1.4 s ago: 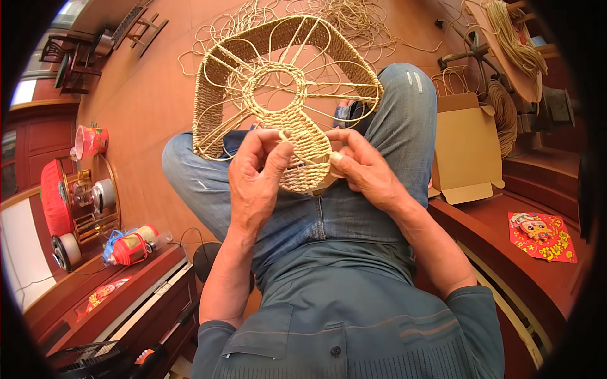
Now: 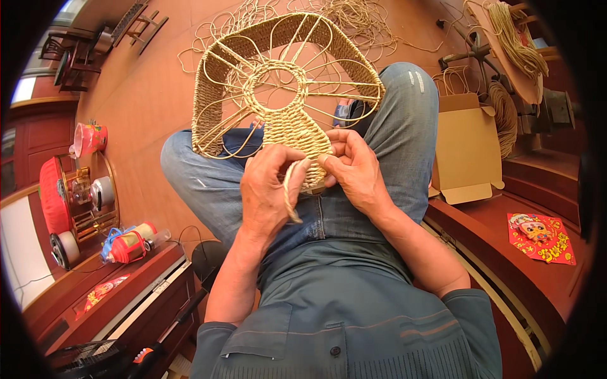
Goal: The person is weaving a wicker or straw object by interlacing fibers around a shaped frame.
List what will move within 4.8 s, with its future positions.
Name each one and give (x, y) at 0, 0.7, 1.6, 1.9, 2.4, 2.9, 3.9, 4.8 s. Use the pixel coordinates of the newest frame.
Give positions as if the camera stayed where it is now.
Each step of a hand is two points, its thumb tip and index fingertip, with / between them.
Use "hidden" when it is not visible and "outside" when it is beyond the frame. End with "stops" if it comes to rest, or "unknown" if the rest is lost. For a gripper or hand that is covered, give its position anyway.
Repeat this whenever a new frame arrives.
short straw weaving strand: (288, 187) (344, 176) (355, 158) (357, 152) (362, 153) (337, 155) (290, 165) (272, 167)
left hand: (307, 165)/(299, 162) (279, 159)/(283, 145) (296, 170)/(295, 166) (296, 167)/(295, 165) (303, 165)/(300, 162) (289, 171)/(285, 167) (272, 163)/(269, 158) (261, 142)/(271, 128)
right hand: (321, 158)/(325, 138) (323, 155)/(316, 142) (323, 157)/(315, 145) (323, 160)/(312, 144) (321, 160)/(312, 144) (319, 161)/(314, 143) (335, 176)/(336, 158) (302, 186)/(298, 164)

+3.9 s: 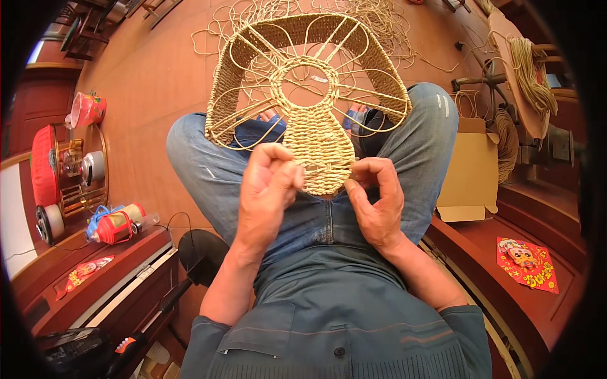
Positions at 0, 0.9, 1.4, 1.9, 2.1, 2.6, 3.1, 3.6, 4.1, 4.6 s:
short straw weaving strand: (311, 167) (295, 168) (313, 146) (359, 159) (360, 158) (350, 161) (308, 169) (306, 170) (309, 169) hidden
left hand: (293, 162)/(290, 157) (288, 139)/(299, 126) (296, 164)/(300, 152) (303, 170)/(305, 164) (302, 171)/(304, 167) (278, 173)/(279, 161) (293, 174)/(295, 160) (311, 170)/(311, 153) (311, 173)/(319, 157) (292, 177)/(305, 166)
right hand: (350, 183)/(355, 166) (316, 189)/(317, 166) (316, 197)/(317, 170) (327, 193)/(324, 175) (334, 182)/(333, 169) (333, 180)/(326, 167) (335, 177)/(320, 165) (335, 182)/(320, 169) (327, 172)/(321, 163) (322, 177)/(319, 170)

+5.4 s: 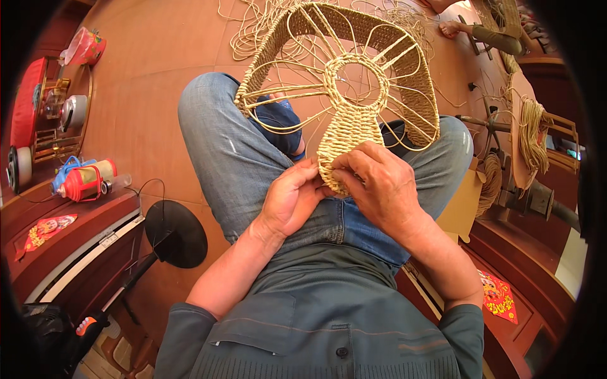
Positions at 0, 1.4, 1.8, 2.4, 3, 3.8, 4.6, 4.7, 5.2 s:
short straw weaving strand: hidden (341, 166) (346, 167) (299, 168) (284, 160) (292, 173) (322, 163) (325, 163) (312, 161)
left hand: (314, 162)/(336, 152) (323, 172)/(320, 168) (318, 172)/(315, 169) (270, 152)/(272, 177) (255, 148)/(262, 165) (275, 148)/(281, 147) (314, 165)/(316, 159) (316, 164)/(318, 159) (303, 165)/(303, 159)
right hand: (343, 172)/(344, 165) (367, 165)/(372, 160) (381, 171)/(389, 169) (385, 168)/(381, 159) (326, 170)/(306, 161) (327, 163)/(318, 147) (329, 164)/(314, 152) stops

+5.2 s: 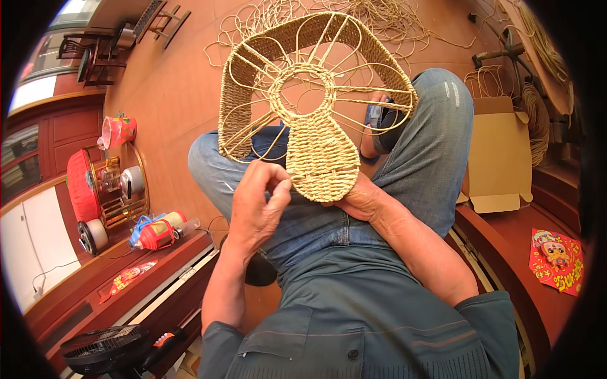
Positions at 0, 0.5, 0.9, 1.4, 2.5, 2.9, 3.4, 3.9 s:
left hand: (289, 184)/(285, 180) (280, 177)/(278, 181) (290, 179)/(286, 177) (288, 163)/(291, 160) (298, 179)/(293, 179) (299, 182)/(296, 181) (295, 183)/(289, 179) (295, 182)/(292, 183)
right hand: (320, 173)/(306, 168) (321, 173)/(307, 167) (312, 182)/(301, 168) (313, 183)/(306, 170) (326, 168)/(308, 160) (327, 169)/(309, 160) (326, 169)/(310, 163) (328, 164)/(313, 156)

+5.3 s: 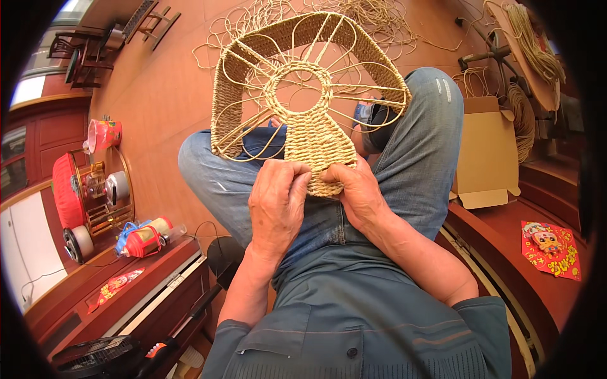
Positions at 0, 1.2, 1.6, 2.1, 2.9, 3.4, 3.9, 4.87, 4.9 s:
short straw weaving strand: (316, 173) (323, 169) (318, 169) (314, 168) (329, 168) (334, 170) hidden hidden hidden
left hand: (305, 174)/(302, 169) (307, 184)/(317, 167) (310, 175)/(318, 158) (287, 165)/(286, 150) (312, 173)/(315, 165) (317, 173)/(319, 167) (320, 173)/(321, 168) (318, 170)/(313, 165) (317, 170)/(311, 164)
right hand: (325, 173)/(317, 152) (340, 180)/(325, 157) (320, 176)/(313, 160) (332, 164)/(322, 163) (340, 165)/(329, 153) (357, 165)/(334, 149) (335, 182)/(332, 151) (335, 182)/(329, 146) (335, 182)/(329, 146)

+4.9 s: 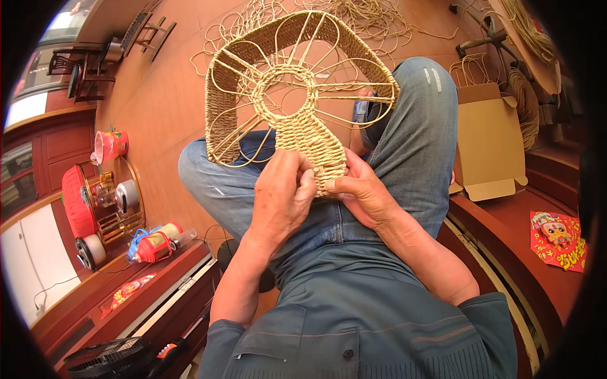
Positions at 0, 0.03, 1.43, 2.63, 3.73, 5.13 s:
left hand: (310, 171)/(304, 166) (309, 171)/(302, 166) (277, 158)/(281, 154) (328, 184)/(332, 165) (289, 167)/(307, 178) (311, 167)/(320, 155)
right hand: (328, 181)/(322, 146) (328, 182)/(322, 146) (328, 182)/(320, 149) (348, 175)/(335, 157) (346, 147)/(343, 158) (325, 165)/(319, 158)

